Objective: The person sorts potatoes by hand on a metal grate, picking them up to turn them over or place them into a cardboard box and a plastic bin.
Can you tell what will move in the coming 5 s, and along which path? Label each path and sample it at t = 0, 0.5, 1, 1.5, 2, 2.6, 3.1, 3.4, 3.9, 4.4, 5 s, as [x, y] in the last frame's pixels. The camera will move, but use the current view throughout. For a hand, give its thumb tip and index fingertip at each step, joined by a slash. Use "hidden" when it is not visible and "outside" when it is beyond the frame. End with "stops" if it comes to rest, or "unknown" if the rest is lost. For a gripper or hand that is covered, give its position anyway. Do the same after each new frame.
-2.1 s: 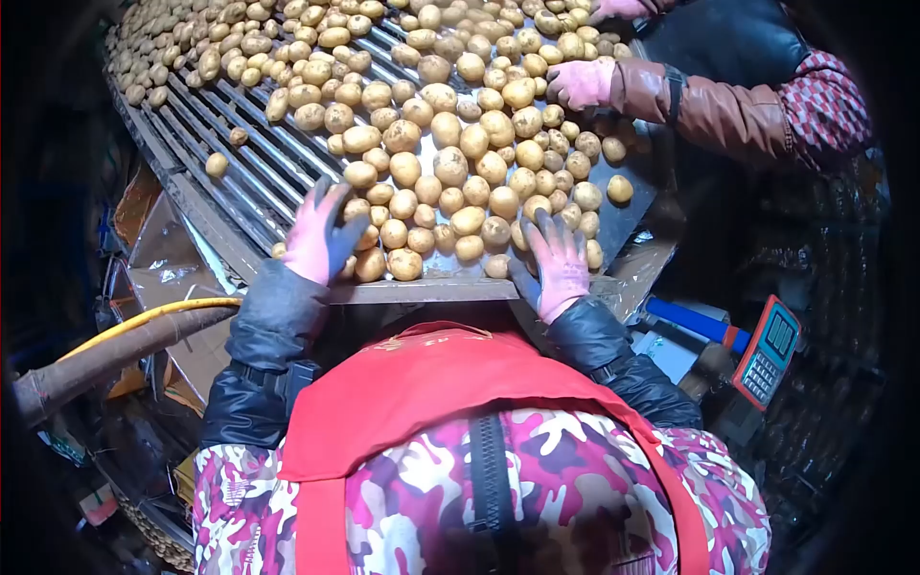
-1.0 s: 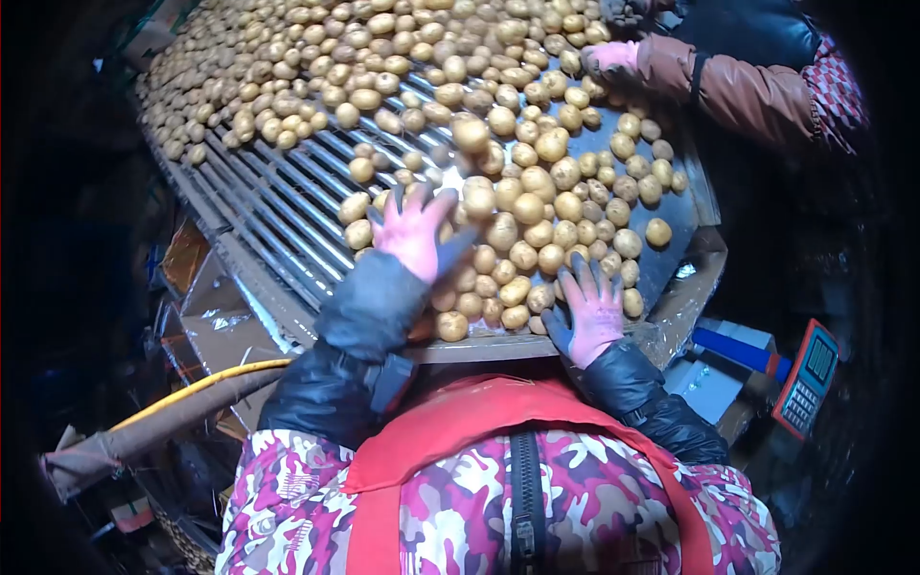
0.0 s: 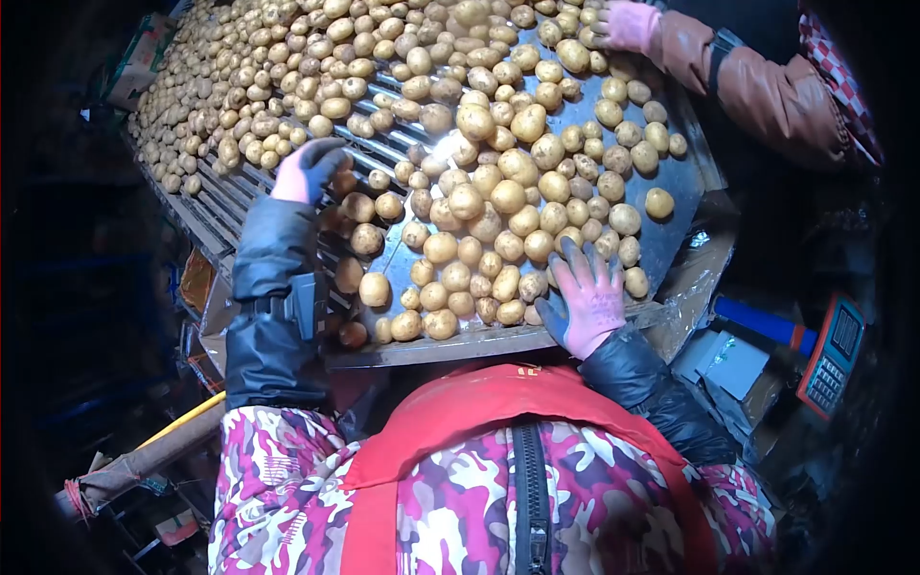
handful of small potatoes: hidden hidden hidden hidden [428, 327] [451, 322] [456, 327] [456, 330] [450, 327] [443, 332] [387, 338]
pile of loose yellow potatoes: [482, 230] [472, 232] [501, 219] [503, 213] [476, 222] [450, 242] [472, 243] [467, 242] [464, 246] [434, 245] [368, 250]
left hand: [340, 151]/[343, 142] [349, 231]/[340, 208] [380, 167]/[380, 126] [388, 154]/[393, 144] [402, 311]/[430, 297] [419, 308]/[457, 288] [429, 304]/[465, 290] [433, 322]/[465, 299] [441, 331]/[470, 296] [417, 321]/[458, 294] [357, 311]/[373, 278]
right hand: [546, 303]/[557, 258] [546, 302]/[555, 255] [545, 303]/[557, 257] [547, 306]/[560, 260] [396, 205]/[416, 147] [525, 187]/[519, 186] [574, 186]/[560, 169] [549, 186]/[542, 163] [528, 114]/[530, 96] [472, 156]/[472, 146] [358, 269]/[355, 248]

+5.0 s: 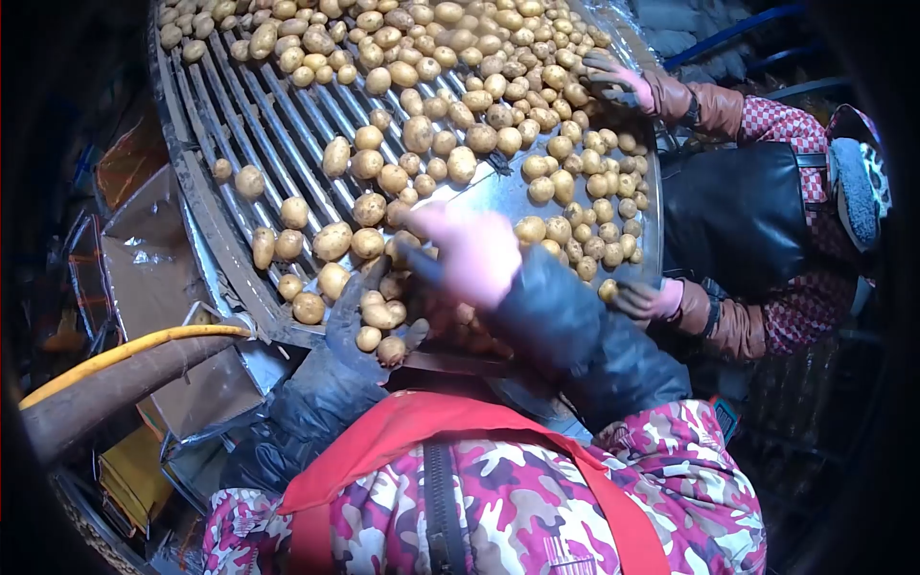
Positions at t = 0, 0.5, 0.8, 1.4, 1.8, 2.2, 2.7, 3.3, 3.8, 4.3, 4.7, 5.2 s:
handful of small potatoes: [379, 329] [369, 312] [385, 306] [379, 315] [381, 323] [376, 331] [381, 319] [343, 341] [254, 480] [207, 478] hidden hidden
pile of loose yellow potatoes: [381, 230] [423, 246] [444, 260] [414, 253] [425, 258] [471, 299] [471, 299] [471, 299] [360, 255] [422, 261] [462, 278] [497, 277]
left hand: [358, 290]/[384, 262] [403, 329]/[420, 292] [384, 287]/[407, 263] [352, 276]/[396, 264] [369, 286]/[400, 265] [381, 331]/[402, 285] [353, 294]/[389, 268] [319, 310]/[351, 286] [247, 470]/[248, 464] [219, 467]/[212, 466] [304, 399]/[300, 380] [447, 325]/[441, 317]
right hand: [406, 250]/[403, 227] [414, 207]/[418, 195] [545, 168]/[541, 139] [489, 166]/[496, 158] [509, 185]/[501, 179] [415, 295]/[410, 282] [544, 430]/[542, 429] [550, 354]/[564, 326] [391, 300]/[372, 268] [498, 236]/[500, 201] [584, 282]/[596, 259] [575, 351]/[578, 337]

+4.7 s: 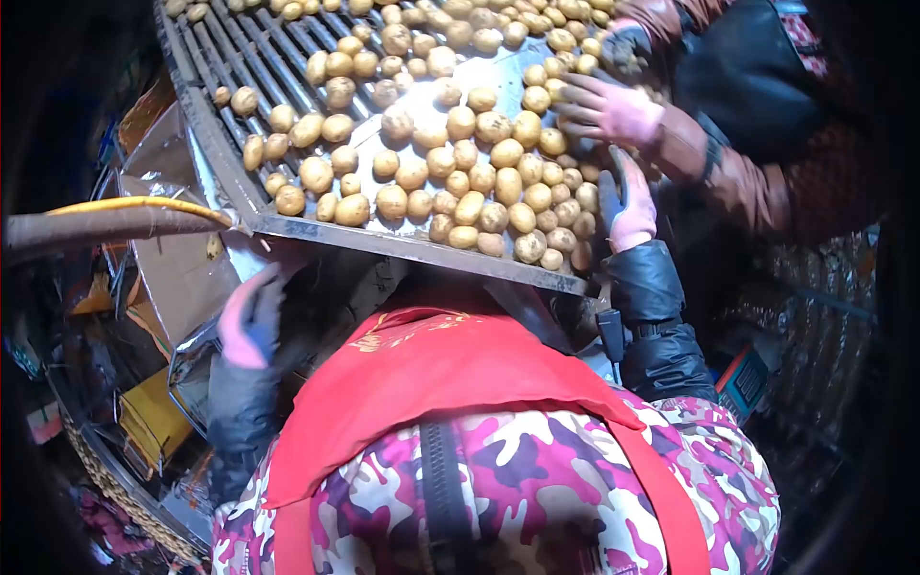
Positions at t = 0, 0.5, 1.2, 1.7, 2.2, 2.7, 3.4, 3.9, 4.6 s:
handful of small potatoes: hidden hidden [339, 256] [269, 237] [285, 234] [290, 214] [299, 183] [320, 173] [300, 142]
pile of loose yellow potatoes: [460, 172] [503, 174] [442, 160] [441, 148] [381, 113] [398, 75] [439, 91] [432, 158] [442, 142]
left hand: [273, 295]/[270, 273] [442, 223]/[438, 217] [330, 230]/[361, 235] [290, 222]/[298, 215] [273, 200]/[304, 196] [267, 199]/[295, 221] [323, 197]/[342, 163] [305, 137]/[350, 151] [305, 154]/[337, 126]
right hand: [602, 173]/[615, 149] [602, 266]/[604, 249] [470, 236]/[472, 193] [430, 113]/[428, 82] [311, 191]/[298, 155] [224, 106]/[211, 92] [322, 118]/[319, 90] [421, 108]/[408, 91] [347, 81]/[350, 47]

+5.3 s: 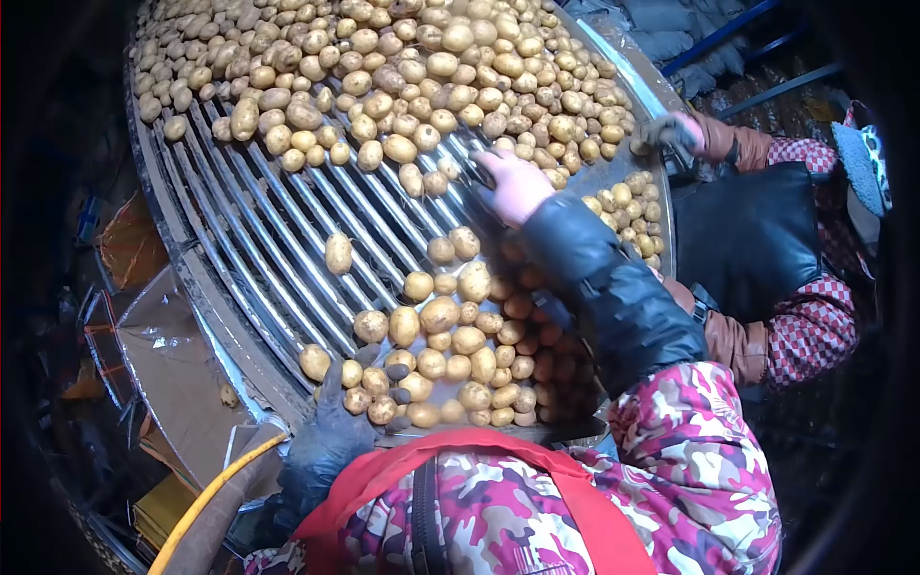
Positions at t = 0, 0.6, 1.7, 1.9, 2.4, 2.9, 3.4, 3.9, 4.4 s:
handful of small potatoes: [368, 391] [372, 393] [374, 398] [375, 399] [373, 399] [368, 396] [318, 467] [267, 526] hidden
few small potatoes: hidden hidden hidden hidden [536, 183] [528, 238] [346, 451] [262, 527] hidden
left hand: [332, 361]/[377, 349] [340, 363]/[392, 353] [367, 381]/[384, 356] [375, 386]/[386, 356] [368, 384]/[384, 357] [371, 387]/[387, 369] [292, 452]/[317, 456] [259, 539]/[260, 527] [304, 498]/[285, 501]
right hand: [480, 190]/[477, 159] [461, 156]/[447, 138] [520, 185]/[515, 167] [498, 225]/[492, 211] [544, 177]/[542, 171] [523, 245]/[513, 226] [348, 459]/[324, 449] [253, 524]/[250, 510] [294, 478]/[267, 482]

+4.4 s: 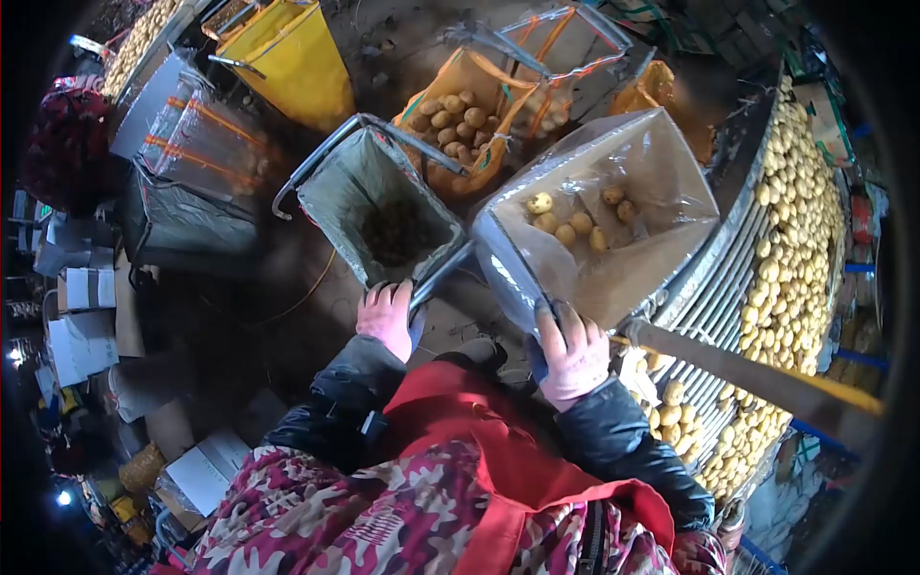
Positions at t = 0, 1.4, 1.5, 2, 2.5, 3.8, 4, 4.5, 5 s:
blemished brown potato: hidden hidden hidden hidden hidden [616, 471] [616, 471] [616, 471] [648, 479]
pile of loose yellow potatoes: [668, 410] [649, 470] [642, 474] [633, 476] [627, 475] [629, 486] [622, 476] [634, 490] [641, 483]
left hand: [419, 311]/[408, 279] [509, 359]/[500, 334] [604, 423]/[616, 402] [660, 426]/[686, 391] [694, 408]/[714, 387] [654, 448]/[676, 423] [687, 423]/[705, 400] [618, 488]/[634, 472] [633, 487]/[670, 480]
right hand: [541, 341]/[544, 307] [609, 460]/[633, 439] [612, 467]/[638, 447] [640, 492]/[659, 492] [593, 524]/[617, 518] stops

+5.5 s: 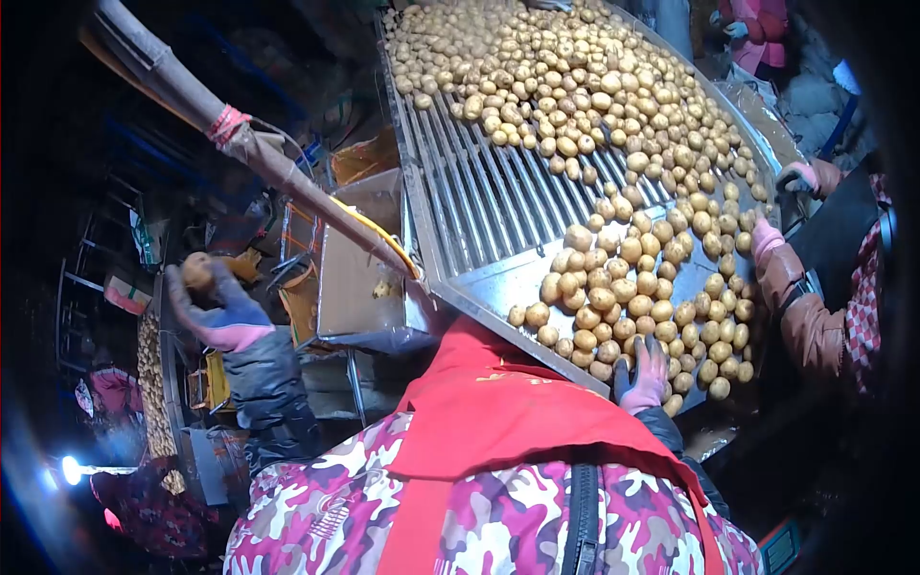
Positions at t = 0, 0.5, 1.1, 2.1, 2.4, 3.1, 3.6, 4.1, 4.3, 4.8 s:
blemished brown potato: [197, 270] [306, 135] hidden hidden hidden hidden hidden hidden hidden hidden
pile of loose yellow potatoes: [625, 287] [625, 287] [625, 287] [622, 270] [619, 251] [600, 212] [580, 226] [565, 240] [569, 245] [578, 264]
left hand: [216, 258]/[174, 266] [311, 152]/[277, 142] [450, 298]/[454, 283] [600, 57]/[592, 40] [611, 63]/[597, 47] [579, 149]/[587, 132] [565, 68]/[555, 54] [548, 86]/[542, 67] [544, 112]/[541, 94] [542, 200]/[537, 164]
right hand: [620, 366]/[639, 339] [621, 369]/[638, 340] [620, 373]/[638, 346] [629, 381]/[632, 370] [632, 381]/[637, 367] [619, 385]/[640, 362] [627, 385]/[639, 368] [630, 382]/[640, 366] [620, 387]/[642, 358] [625, 371]/[646, 347]

